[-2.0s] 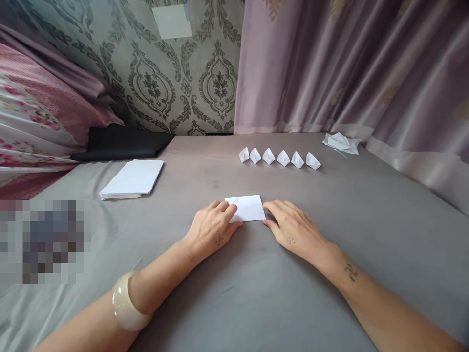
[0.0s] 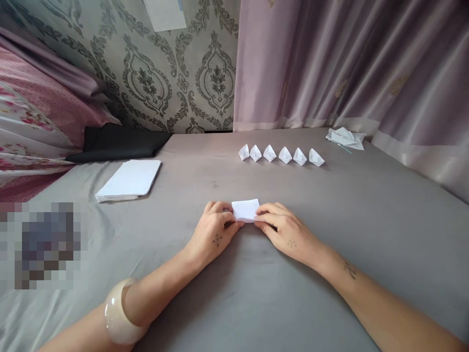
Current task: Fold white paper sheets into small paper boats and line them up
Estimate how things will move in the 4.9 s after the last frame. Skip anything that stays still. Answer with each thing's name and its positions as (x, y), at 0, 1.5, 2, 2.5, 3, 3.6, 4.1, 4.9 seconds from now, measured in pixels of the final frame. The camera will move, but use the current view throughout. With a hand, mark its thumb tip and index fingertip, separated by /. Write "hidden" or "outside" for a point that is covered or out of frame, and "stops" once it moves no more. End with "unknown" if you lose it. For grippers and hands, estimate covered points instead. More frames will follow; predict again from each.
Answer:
folded white paper sheet: (245, 210) (245, 209) (247, 209) (245, 210) (245, 210) (253, 208) (244, 204) (239, 200)
left hand: (240, 221)/(238, 227) (236, 211)/(231, 223) (236, 211)/(236, 212) (231, 240)/(237, 236) (228, 231)/(234, 237) (240, 222)/(242, 223) (234, 221)/(240, 212) (234, 210)/(236, 215)
right hand: (260, 222)/(255, 226) (254, 207)/(265, 218) (256, 208)/(257, 210) (245, 235)/(237, 217) (261, 223)/(256, 218) (262, 215)/(259, 195) (262, 212)/(249, 214) (255, 209)/(252, 212)

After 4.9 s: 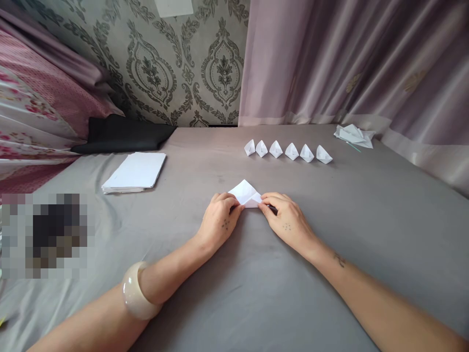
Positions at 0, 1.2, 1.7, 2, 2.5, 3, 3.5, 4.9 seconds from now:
left hand: (240, 205)/(242, 210) (241, 203)/(239, 209) (239, 203)/(239, 204) (234, 218)/(243, 210) (234, 222)/(239, 221) (226, 201)/(241, 185) (227, 207)/(230, 212) (248, 212)/(250, 216)
right hand: (262, 204)/(259, 208) (260, 202)/(264, 209) (260, 202)/(263, 206) (261, 209)/(250, 210) (245, 220)/(246, 205) (248, 219)/(253, 213) (250, 216)/(245, 207) (267, 215)/(253, 219)

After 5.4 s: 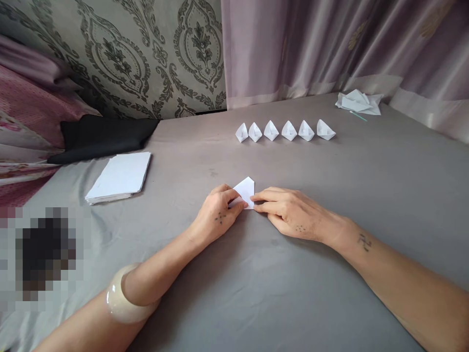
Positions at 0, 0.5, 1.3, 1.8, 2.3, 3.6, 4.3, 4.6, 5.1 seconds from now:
left hand: (244, 202)/(240, 209) (247, 202)/(238, 207) (246, 201)/(238, 208) (240, 198)/(236, 205) (238, 197)/(232, 205) (234, 204)/(236, 200) (272, 247)/(246, 207) (259, 237)/(231, 208) (256, 228)/(247, 211)
right hand: (268, 208)/(252, 214) (269, 209)/(252, 215) (274, 210)/(249, 215) (269, 210)/(252, 216) (269, 209)/(253, 218) (267, 209)/(246, 212) (268, 209)/(238, 200) stops

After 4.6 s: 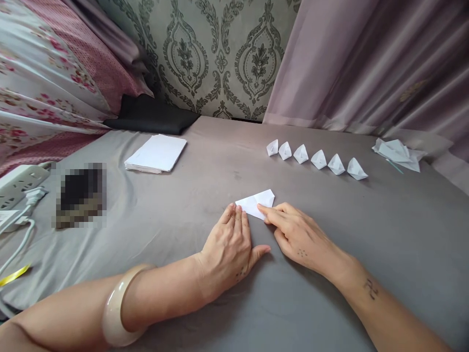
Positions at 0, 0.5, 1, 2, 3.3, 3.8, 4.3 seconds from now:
folded white paper sheet: (256, 203) (258, 201) (257, 204) (267, 208) (263, 207) stops
left hand: (268, 251)/(247, 214) (270, 240)/(262, 222) (277, 255)/(271, 223) (262, 212)/(259, 209) (258, 205)/(266, 193) (257, 201)/(257, 200) (257, 201)/(256, 204)
right hand: (284, 228)/(258, 212) (280, 227)/(256, 210) (289, 213)/(272, 212) (281, 208)/(278, 201) (275, 209)/(272, 201) (271, 207)/(270, 210) (271, 207)/(267, 209)

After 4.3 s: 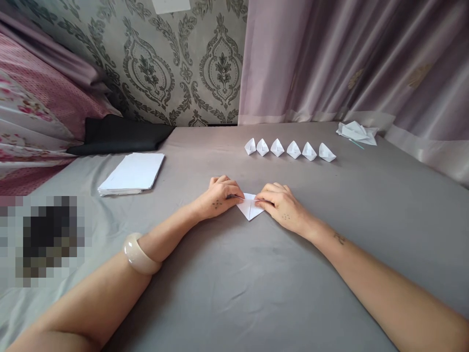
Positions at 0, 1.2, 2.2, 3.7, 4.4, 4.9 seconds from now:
left hand: (243, 199)/(243, 203) (237, 201)/(239, 206) (241, 223)/(232, 222) (247, 208)/(243, 202) (253, 202)/(250, 205) (245, 205)/(243, 212)
right hand: (258, 202)/(254, 205) (272, 207)/(260, 211) (261, 214)/(257, 205) (269, 195)/(264, 188) (267, 203)/(263, 206) (268, 205)/(263, 212)

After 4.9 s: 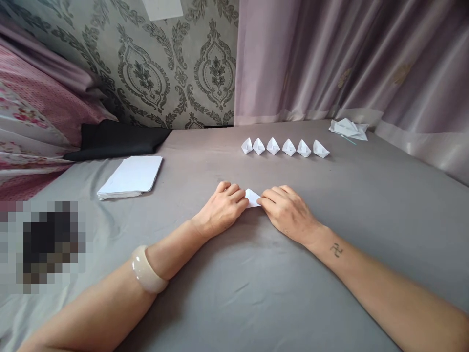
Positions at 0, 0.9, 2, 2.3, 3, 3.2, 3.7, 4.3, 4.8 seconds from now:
left hand: (244, 202)/(242, 209) (238, 199)/(230, 206) (238, 199)/(228, 207) (236, 200)/(229, 206) (235, 200)/(244, 192) (240, 207)/(255, 204) (240, 211)/(241, 213) (225, 214)/(227, 220) (240, 204)/(241, 202)
right hand: (266, 201)/(262, 208) (262, 197)/(271, 209) (263, 199)/(277, 207) (264, 199)/(277, 207) (265, 199)/(275, 205) (267, 198)/(274, 203) (249, 219)/(242, 207) (260, 212)/(258, 211) (274, 200)/(270, 202)

